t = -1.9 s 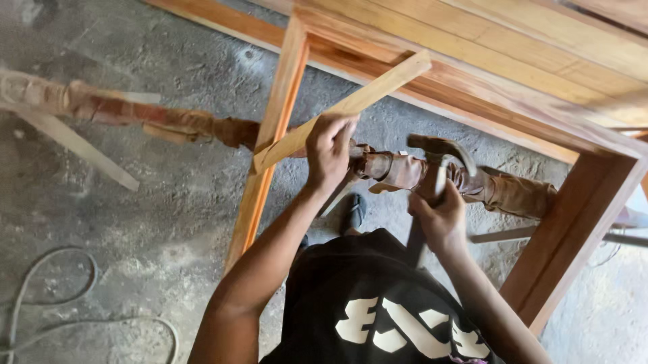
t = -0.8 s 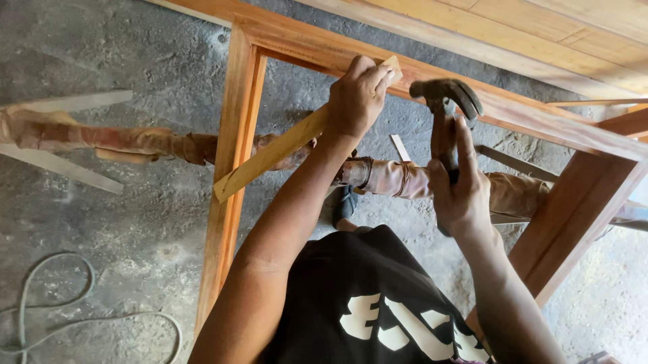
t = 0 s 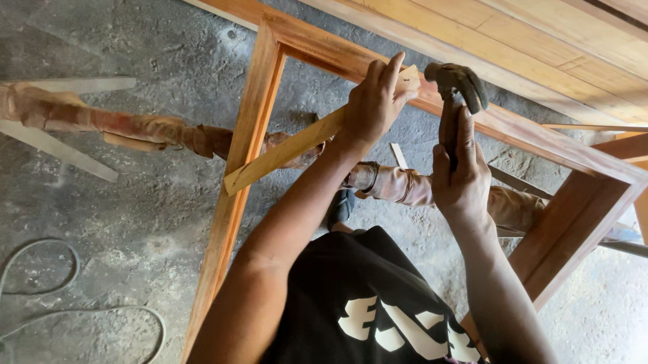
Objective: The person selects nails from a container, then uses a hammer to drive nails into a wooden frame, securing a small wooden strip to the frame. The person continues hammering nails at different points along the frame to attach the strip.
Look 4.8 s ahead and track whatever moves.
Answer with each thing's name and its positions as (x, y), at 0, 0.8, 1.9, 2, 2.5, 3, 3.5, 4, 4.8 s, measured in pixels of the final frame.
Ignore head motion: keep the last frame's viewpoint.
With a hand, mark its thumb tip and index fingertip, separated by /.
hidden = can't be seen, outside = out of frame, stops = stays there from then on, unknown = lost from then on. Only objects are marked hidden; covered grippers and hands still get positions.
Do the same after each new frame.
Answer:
claw hammer: (452, 111) (443, 122) (435, 128) (428, 118) (452, 112) (435, 109) (427, 120) (460, 135) (424, 124)
left hand: (413, 94)/(400, 60) (389, 117)/(374, 94) (387, 118)/(375, 97) (388, 116)/(375, 94) (388, 118)/(376, 97) (387, 116)/(373, 96) stops
right hand: (442, 150)/(468, 112) (436, 159)/(460, 121) (428, 155)/(443, 128) (426, 153)/(443, 118) (440, 150)/(461, 113) (433, 154)/(454, 115) (422, 158)/(436, 124) (438, 162)/(473, 134) (411, 152)/(432, 124)

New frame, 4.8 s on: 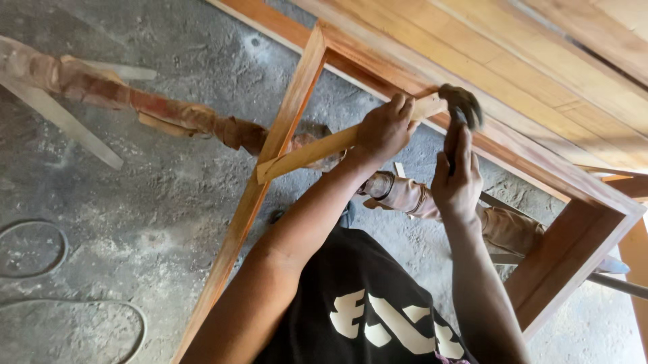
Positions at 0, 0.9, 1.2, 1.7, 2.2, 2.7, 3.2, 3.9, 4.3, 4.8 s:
claw hammer: (458, 126) (349, 182) (338, 194) (345, 200) (336, 197) (340, 189) (304, 198) (293, 193) (283, 189) (324, 189)
left hand: (414, 118)/(409, 97) (271, 184)/(313, 165) (257, 202)/(301, 183) (274, 205)/(302, 195) (296, 221)/(300, 214) (261, 173)/(258, 169) (264, 171)/(260, 167) (264, 173)/(262, 169) (264, 166)/(260, 163) (275, 172)/(256, 161)
right hand: (442, 152)/(466, 126) (325, 212)/(346, 191) (311, 221)/(331, 202) (315, 233)/(329, 216) (311, 229)/(320, 213) (331, 218)/(343, 208) (310, 220)/(318, 185) (295, 214)/(290, 186) (291, 211)/(278, 188) (321, 214)/(334, 176)

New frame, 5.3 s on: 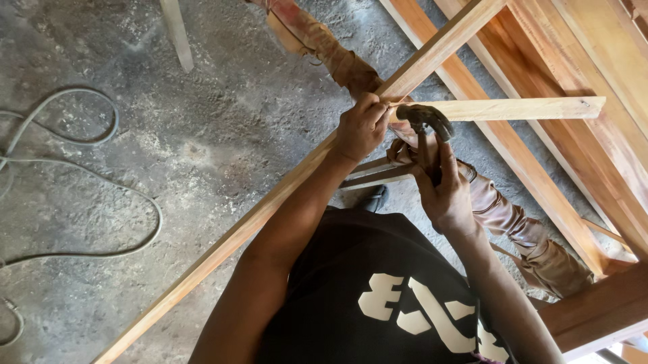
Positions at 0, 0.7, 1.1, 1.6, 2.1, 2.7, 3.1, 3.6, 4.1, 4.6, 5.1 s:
claw hammer: (427, 140) (424, 151) (427, 136) (412, 131) (410, 137) (439, 147) (429, 146) (422, 146) (421, 143) (421, 167) (416, 164)
thin pale wooden strip: (490, 110) (481, 110) (481, 109) (479, 109) (481, 109) (479, 108) (494, 105) (505, 118) (473, 103) (473, 105) (483, 109)
left hand: (391, 108)/(387, 108) (382, 123)/(377, 93) (383, 123)/(376, 95) (384, 124)/(379, 94) (382, 123)/(374, 101) (378, 121)/(373, 98) (373, 111)/(375, 99) (375, 119)/(377, 107) (373, 114)/(368, 105) stops
right hand: (417, 170)/(446, 138) (421, 185)/(443, 153) (419, 165)/(439, 136) (411, 166)/(424, 138) (404, 163)/(413, 139) (422, 173)/(454, 146) (409, 169)/(442, 141) (400, 174)/(434, 155) (404, 172)/(430, 147) (403, 191)/(423, 175) (395, 179)/(419, 160)

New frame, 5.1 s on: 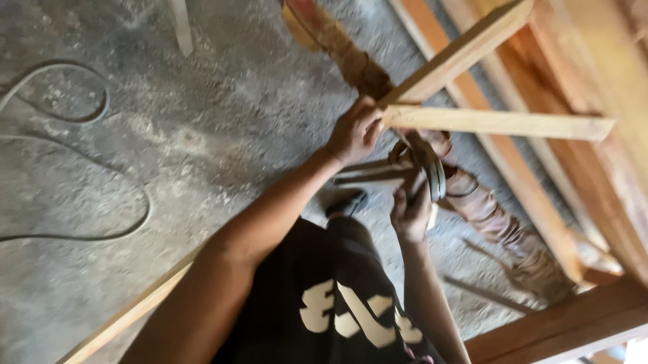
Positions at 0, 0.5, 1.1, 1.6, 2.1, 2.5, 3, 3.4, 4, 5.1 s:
claw hammer: (423, 172) (420, 168) (403, 166) (377, 160) (427, 147) (403, 140) (444, 145) (438, 149) (409, 142) (413, 139)
left hand: (380, 122)/(381, 112) (381, 127)/(385, 116) (379, 127)/(380, 115) (378, 130)/(373, 122) stops
right hand: (401, 186)/(425, 167) (399, 179)/(423, 160) (398, 192)/(410, 169) (401, 178)/(386, 157) (421, 180)/(443, 146) (402, 172)/(419, 139) (438, 171)/(465, 137) (430, 166)/(455, 130) (409, 178)/(420, 147) (407, 175)/(427, 154)

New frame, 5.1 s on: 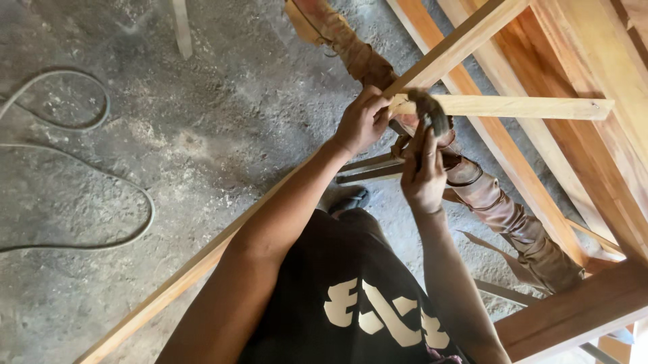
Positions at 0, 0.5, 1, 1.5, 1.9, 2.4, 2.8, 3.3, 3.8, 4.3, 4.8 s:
claw hammer: (425, 123) (460, 129) (426, 123) (425, 124) (430, 132) (470, 273) (460, 298) (433, 276) (434, 230) (433, 214) (441, 281)
thin pale wooden strip: (434, 211) (434, 211) (434, 211) (434, 211) (434, 211) (434, 211) (434, 211) (434, 211) (434, 211) (440, 197) (451, 246)
left hand: (388, 112)/(389, 104) (388, 107)/(388, 99) (390, 115)/(390, 109) (389, 110)/(389, 102) (387, 111)/(388, 103) (402, 117)/(401, 107) (423, 222)/(421, 216) (411, 245)/(413, 248) (432, 223)/(430, 222) (430, 218)/(427, 215) (438, 268)/(429, 261)
right hand: (418, 160)/(439, 137) (433, 156)/(465, 134) (413, 162)/(431, 136) (419, 158)/(434, 132) (418, 162)/(444, 134) (451, 282)/(462, 290) (449, 308)/(449, 313) (426, 282)/(429, 284) (427, 237)/(433, 238) (431, 220)/(435, 223) (433, 293)/(443, 298)

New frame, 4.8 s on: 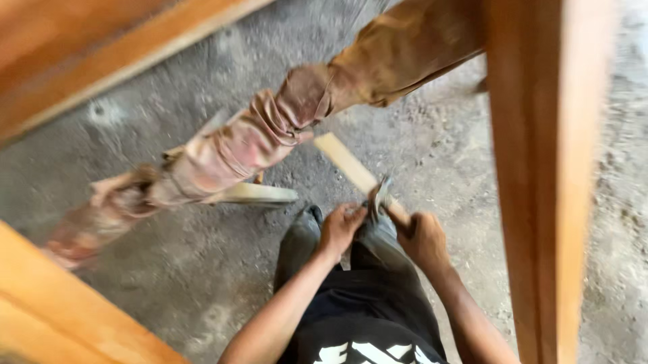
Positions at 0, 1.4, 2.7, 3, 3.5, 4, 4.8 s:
claw hammer: (390, 207) outside outside outside outside outside outside
thin pale wooden strip: (349, 167) outside outside outside outside outside outside
left hand: (363, 212)/(358, 208) outside outside outside outside outside outside
right hand: (401, 227)/(413, 220) outside outside outside outside outside outside

